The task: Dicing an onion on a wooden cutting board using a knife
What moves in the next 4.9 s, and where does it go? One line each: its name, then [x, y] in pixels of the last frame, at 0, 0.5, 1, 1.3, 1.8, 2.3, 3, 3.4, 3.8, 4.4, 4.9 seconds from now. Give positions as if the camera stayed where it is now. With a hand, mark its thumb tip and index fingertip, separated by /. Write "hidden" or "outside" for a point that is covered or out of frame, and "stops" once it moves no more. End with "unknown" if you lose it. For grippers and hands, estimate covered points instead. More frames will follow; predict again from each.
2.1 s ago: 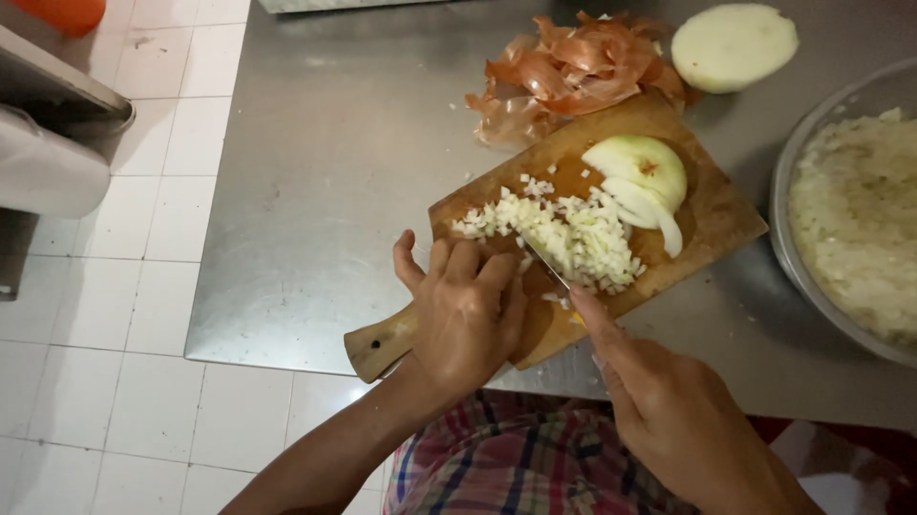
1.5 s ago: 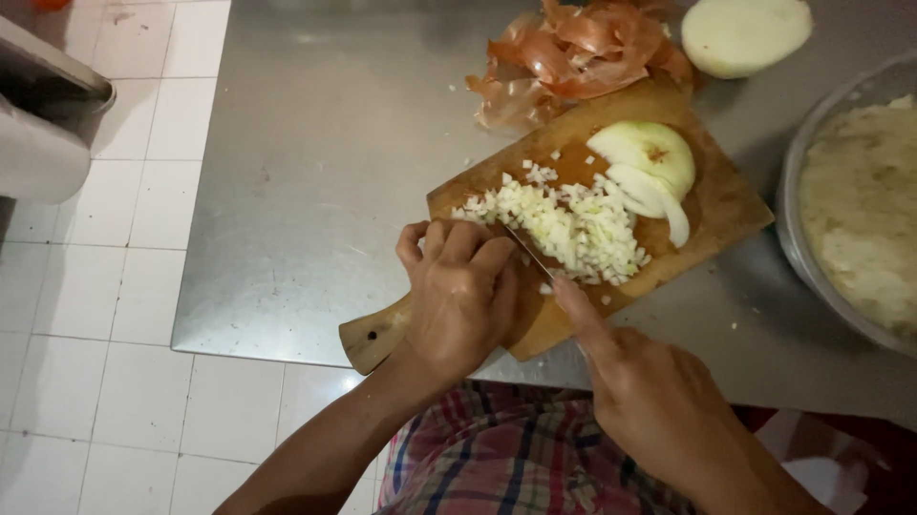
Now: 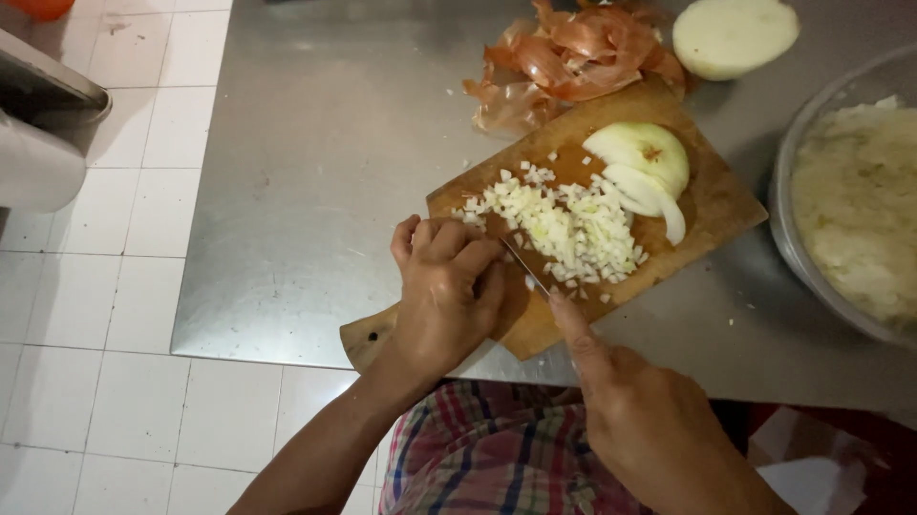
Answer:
yellow-handled knife: [547, 293] [540, 286] [526, 273] [543, 293] [548, 295] [538, 297] [517, 288] [565, 285] [699, 295] [726, 307] [705, 271]
onion chunk with root end: [643, 150] [643, 150] [643, 150] [643, 150] [643, 150] [643, 150] [643, 150] [643, 150] [643, 150] [652, 159] [699, 133]
small onion wedge: [639, 192] [639, 192] [639, 192] [639, 192] [639, 192] [639, 192] [639, 192] [639, 192] [639, 192] [673, 190] [704, 189]
left hand: [496, 257]/[504, 257] [503, 261]/[503, 258] [505, 259]/[498, 268] [496, 264]/[496, 256] [479, 276]/[484, 249] [482, 263]/[481, 262] [463, 269]/[482, 271] [557, 286]/[557, 277] [595, 219]/[592, 208] [630, 171]/[685, 139] [639, 164]/[699, 107]
right hand: [599, 392]/[560, 297] [586, 387]/[553, 293] [569, 362]/[537, 272] [571, 366]/[551, 275] [574, 352]/[554, 266] [562, 352]/[541, 274] [551, 354]/[519, 269] [583, 334]/[568, 261] [714, 365]/[710, 292] [744, 375]/[748, 305] [721, 336]/[709, 269]

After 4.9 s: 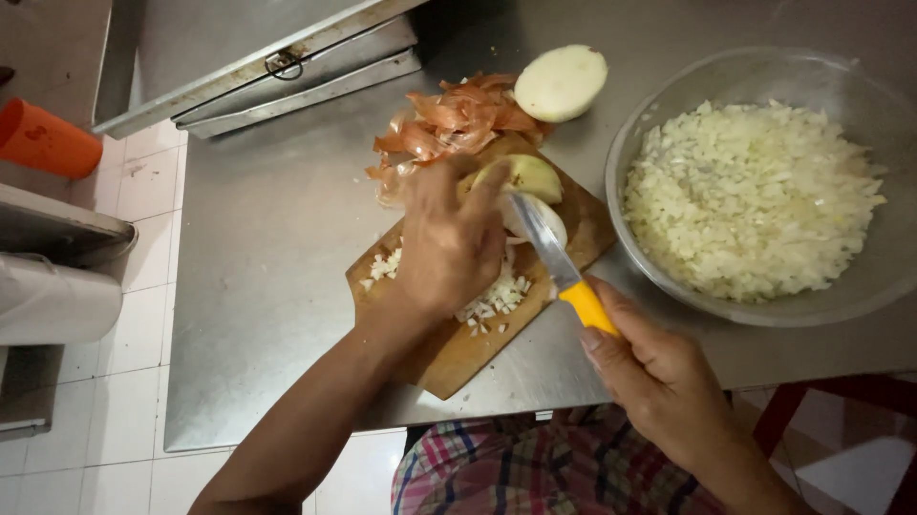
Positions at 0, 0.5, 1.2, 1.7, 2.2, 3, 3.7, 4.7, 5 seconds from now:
yellow-handled knife: [570, 285] [613, 281] [659, 265] [837, 253] [793, 264] [472, 320] [477, 318] [480, 322] [468, 313]
small onion wedge: [536, 220] [534, 219] [531, 228] [528, 241] [531, 222] stops
curved onion slices: hidden hidden hidden hidden hidden hidden [421, 323] [410, 308] [410, 309]
left hand: [484, 211]/[500, 161] [514, 232]/[512, 208] [486, 230]/[505, 221] [500, 238]/[545, 210] [472, 222]/[489, 219] [372, 283]/[373, 253] [432, 339]/[400, 296] [399, 320]/[396, 301] [407, 317]/[398, 317]
right hand: [589, 341]/[580, 282] [626, 339]/[615, 270] [677, 332]/[691, 238] [851, 320]/[850, 230] [803, 328]/[779, 248] [501, 367]/[471, 306] [508, 362]/[481, 302] [533, 393]/[485, 319] [499, 358]/[471, 297]

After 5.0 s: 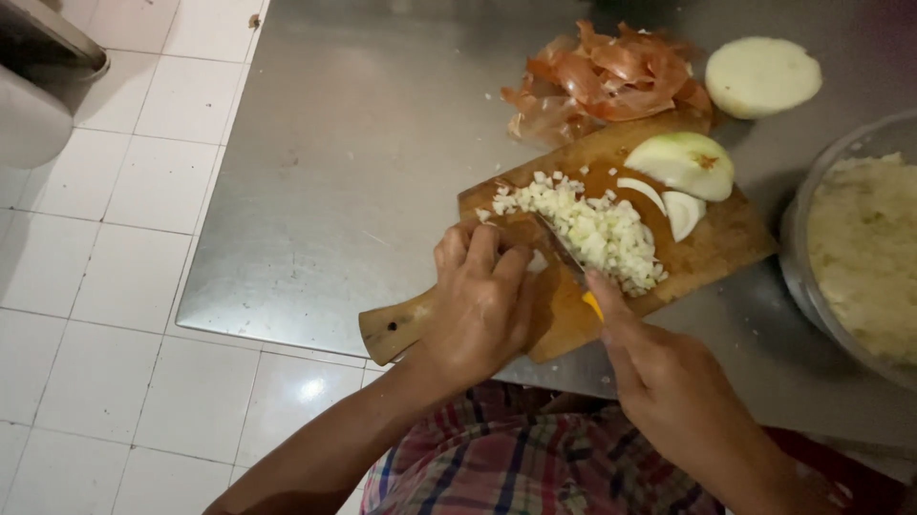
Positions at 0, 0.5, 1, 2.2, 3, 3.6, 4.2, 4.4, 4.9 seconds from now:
yellow-handled knife: [585, 286] [592, 296] [586, 294] [590, 301] [556, 285] [566, 292] [576, 299] [561, 297] [580, 309]
left hand: [537, 270]/[523, 267] [535, 289]/[531, 258] [529, 289]/[534, 253] [542, 266]/[526, 272] [543, 278]/[528, 274] [533, 270]/[529, 273] [533, 267]/[531, 261] [534, 270]/[532, 269] [521, 280]/[539, 261]
right hand: [607, 342]/[592, 270] [614, 359]/[604, 281] [606, 350]/[590, 277] [616, 366]/[600, 286] [581, 344]/[561, 265] [595, 360]/[574, 272] [598, 360]/[585, 278] [607, 390]/[573, 302] [602, 371]/[587, 293]

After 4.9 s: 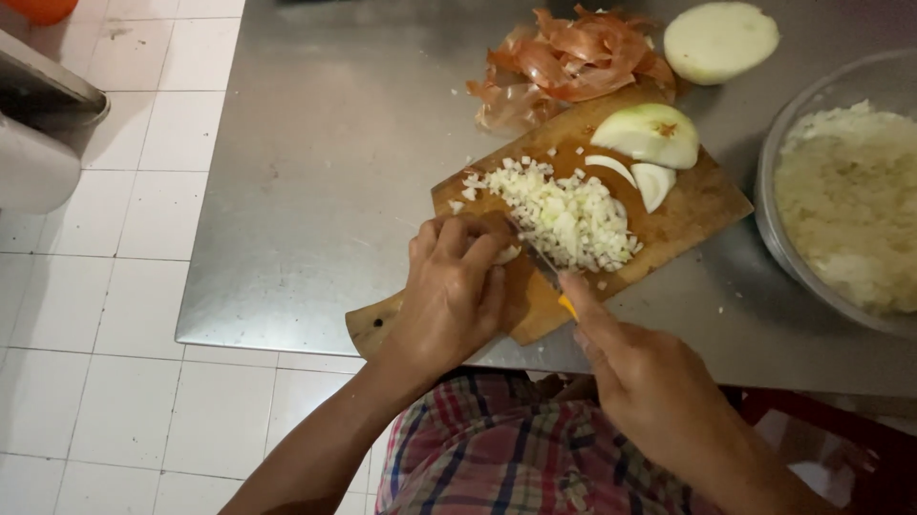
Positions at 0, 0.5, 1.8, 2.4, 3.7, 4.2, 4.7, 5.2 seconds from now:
yellow-handled knife: [559, 289] [547, 275] [547, 272] [542, 278] [520, 267] [531, 285] [532, 268] [551, 275]
left hand: [495, 265]/[511, 245] [493, 258]/[505, 242] [487, 265]/[497, 239] [489, 267]/[491, 244] [495, 261]/[504, 242] [489, 262]/[497, 240] stops
right hand: [586, 348]/[565, 273] [568, 322]/[550, 253] [568, 313]/[552, 249] [588, 362]/[552, 278] [578, 356]/[530, 265] [583, 380]/[545, 290] [555, 319]/[536, 246] [587, 338]/[555, 258]

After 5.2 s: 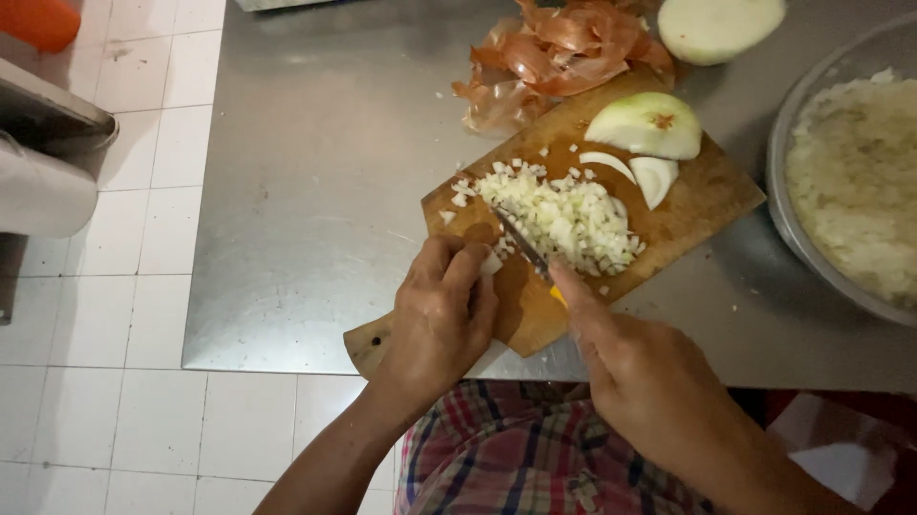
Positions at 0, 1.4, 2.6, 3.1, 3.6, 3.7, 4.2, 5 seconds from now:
yellow-handled knife: [550, 282] [520, 278] [527, 270] [515, 270] [515, 268] [517, 271] [514, 262] [528, 275]
left hand: [482, 274]/[484, 248] [488, 260]/[486, 249] [484, 256]/[489, 247] [485, 256]/[487, 250] [476, 259]/[488, 246] [485, 256]/[486, 246] [491, 260]/[490, 248] [485, 254]/[485, 247]
right hand: [592, 346]/[554, 264] [574, 377]/[532, 281] [571, 343]/[537, 251] [559, 350]/[518, 252] [573, 359]/[526, 269] [566, 341]/[527, 252] [547, 346]/[523, 275] [551, 327]/[533, 253]

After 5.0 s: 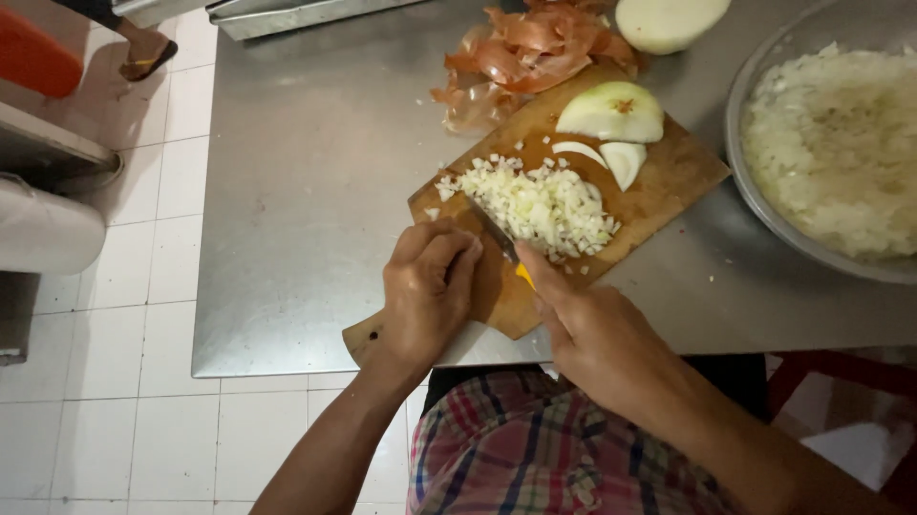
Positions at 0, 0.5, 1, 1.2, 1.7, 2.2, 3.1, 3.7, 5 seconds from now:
yellow-handled knife: [516, 262] [501, 264] [511, 272] [498, 255] [505, 275] [508, 272] [542, 265] [588, 267] [617, 252]
left hand: [473, 244]/[472, 237] [469, 244]/[472, 237] [465, 244]/[468, 236] [468, 246]/[472, 241] [456, 241]/[466, 236] [452, 233]/[458, 222] [479, 234]/[481, 219] [486, 202]/[498, 176] [456, 193]/[486, 187]
right hand: [541, 310]/[519, 241] [548, 334]/[509, 252] [550, 329]/[516, 258] [538, 317]/[509, 267] [542, 338]/[513, 256] [535, 322]/[509, 250] [566, 308]/[547, 240] [616, 324]/[598, 247] [637, 311]/[628, 234]

